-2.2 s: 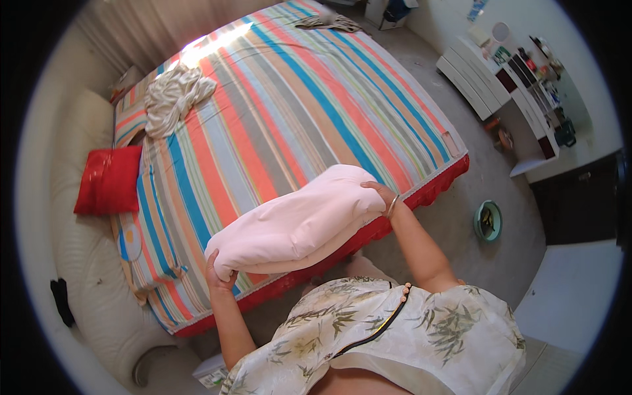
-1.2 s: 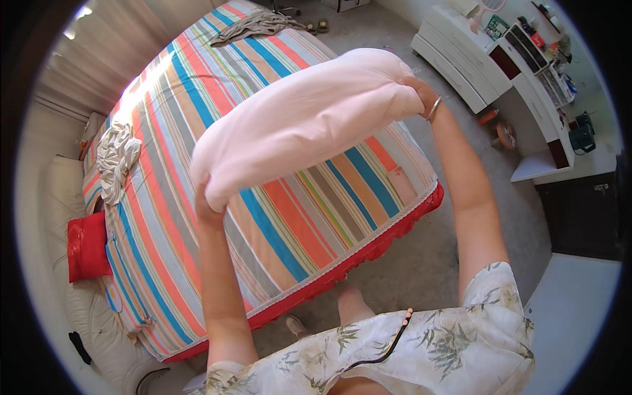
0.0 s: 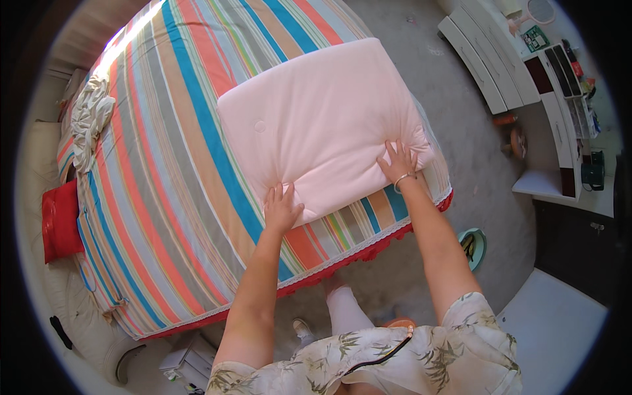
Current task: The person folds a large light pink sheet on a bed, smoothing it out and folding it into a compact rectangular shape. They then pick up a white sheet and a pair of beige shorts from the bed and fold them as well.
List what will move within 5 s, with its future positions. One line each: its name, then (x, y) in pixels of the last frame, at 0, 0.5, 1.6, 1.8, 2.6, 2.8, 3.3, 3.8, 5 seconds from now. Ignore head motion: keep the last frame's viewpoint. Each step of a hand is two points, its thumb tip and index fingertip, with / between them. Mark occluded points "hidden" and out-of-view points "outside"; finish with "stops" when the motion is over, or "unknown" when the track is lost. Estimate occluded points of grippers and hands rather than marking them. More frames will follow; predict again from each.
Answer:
white sheet: (91, 120) (91, 120) (91, 120) (91, 120) (91, 120) (91, 120) (100, 118) (104, 141) (131, 163)
left hand: (301, 207)/(290, 185) (256, 243)/(243, 229) (124, 205)/(114, 204) stops
right hand: (381, 161)/(389, 143) (328, 193)/(335, 169) (177, 202)/(174, 180) (179, 203)/(176, 180) (120, 136)/(116, 122) (116, 127)/(108, 116) (121, 113)/(117, 107) (150, 192)/(151, 193) (141, 170)/(137, 155)

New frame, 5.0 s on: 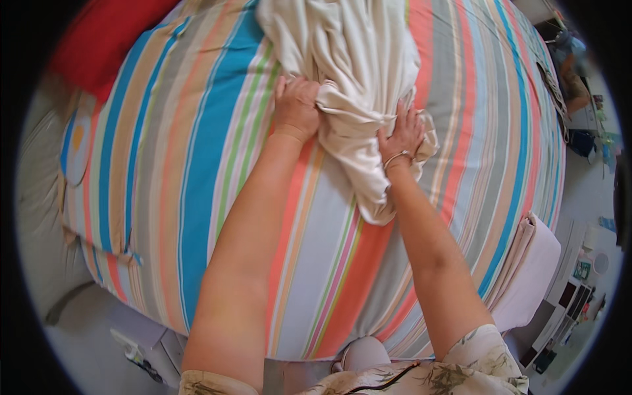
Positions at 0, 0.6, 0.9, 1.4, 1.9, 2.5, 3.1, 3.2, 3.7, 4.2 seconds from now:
white sheet: (351, 84) (324, 96) (305, 123) (314, 216) (358, 279) (387, 289) (401, 267) (404, 264) (309, 378) (343, 303)
left hand: (315, 100)/(317, 95) (294, 337)/(291, 330) (251, 354)/(246, 340) (260, 379)/(268, 373) outside outside/(361, 384) (376, 316)/(374, 306) (359, 318)/(358, 304) unknown
right hand: (380, 127)/(401, 108) (390, 287)/(387, 278) (372, 314)/(374, 304) (371, 379)/(375, 373) (408, 387)/(403, 377) outside outside outside (447, 387)/(453, 372) (483, 382)/(498, 358)

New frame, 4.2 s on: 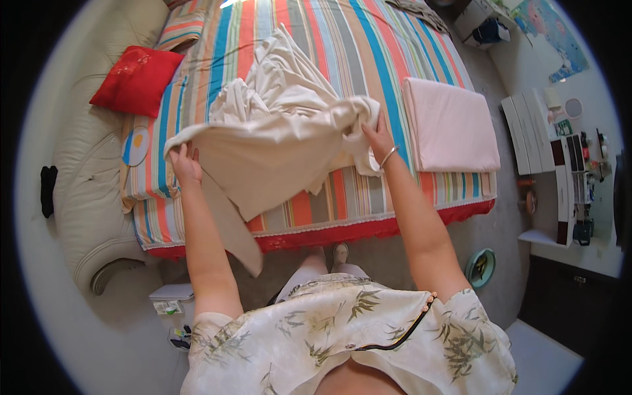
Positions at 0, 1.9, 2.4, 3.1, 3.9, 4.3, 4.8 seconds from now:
left hand: (183, 148)/(177, 143) (442, 181)/(433, 167) (484, 181)/(470, 174) (489, 162)/(477, 154) (487, 143)/(477, 145) (479, 108)/(469, 107) (471, 106)/(466, 112)
right hand: (365, 125)/(367, 114) (485, 180)/(484, 179) (501, 162)/(493, 157) (508, 136)/(500, 133) (492, 100)/(485, 98) (466, 65)/(459, 63) (435, 37)/(428, 28)

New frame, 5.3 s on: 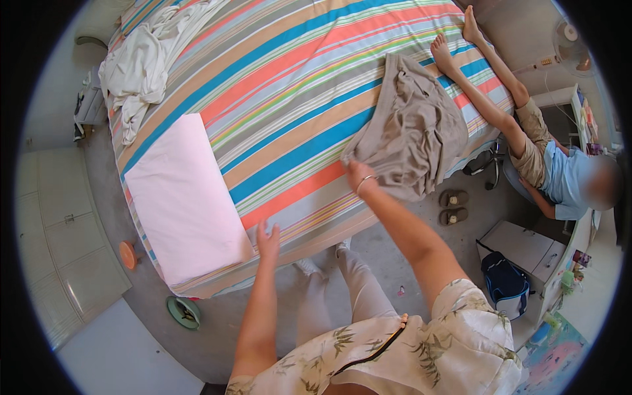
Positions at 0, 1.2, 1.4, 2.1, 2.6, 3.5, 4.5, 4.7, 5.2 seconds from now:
beige shorts: (410, 130) (342, 177) (343, 182) (350, 176) (304, 121) (320, 169) (272, 44) (289, 101) (311, 136)
left hand: (276, 225)/(265, 217) (284, 214)/(290, 214) (289, 218)/(292, 216) (255, 175)/(256, 168) (172, 134)/(167, 133) (239, 223)/(240, 212) (173, 155)/(168, 155) (222, 197)/(217, 197) (266, 226)/(268, 222)
right hand: (347, 167)/(349, 166) (329, 114)/(340, 98) (359, 113)/(361, 103) (448, 95)/(447, 86) (447, 32)/(442, 22) (415, 165)/(422, 149) (438, 36)/(425, 21) (430, 107)/(422, 94) (411, 148)/(410, 149)

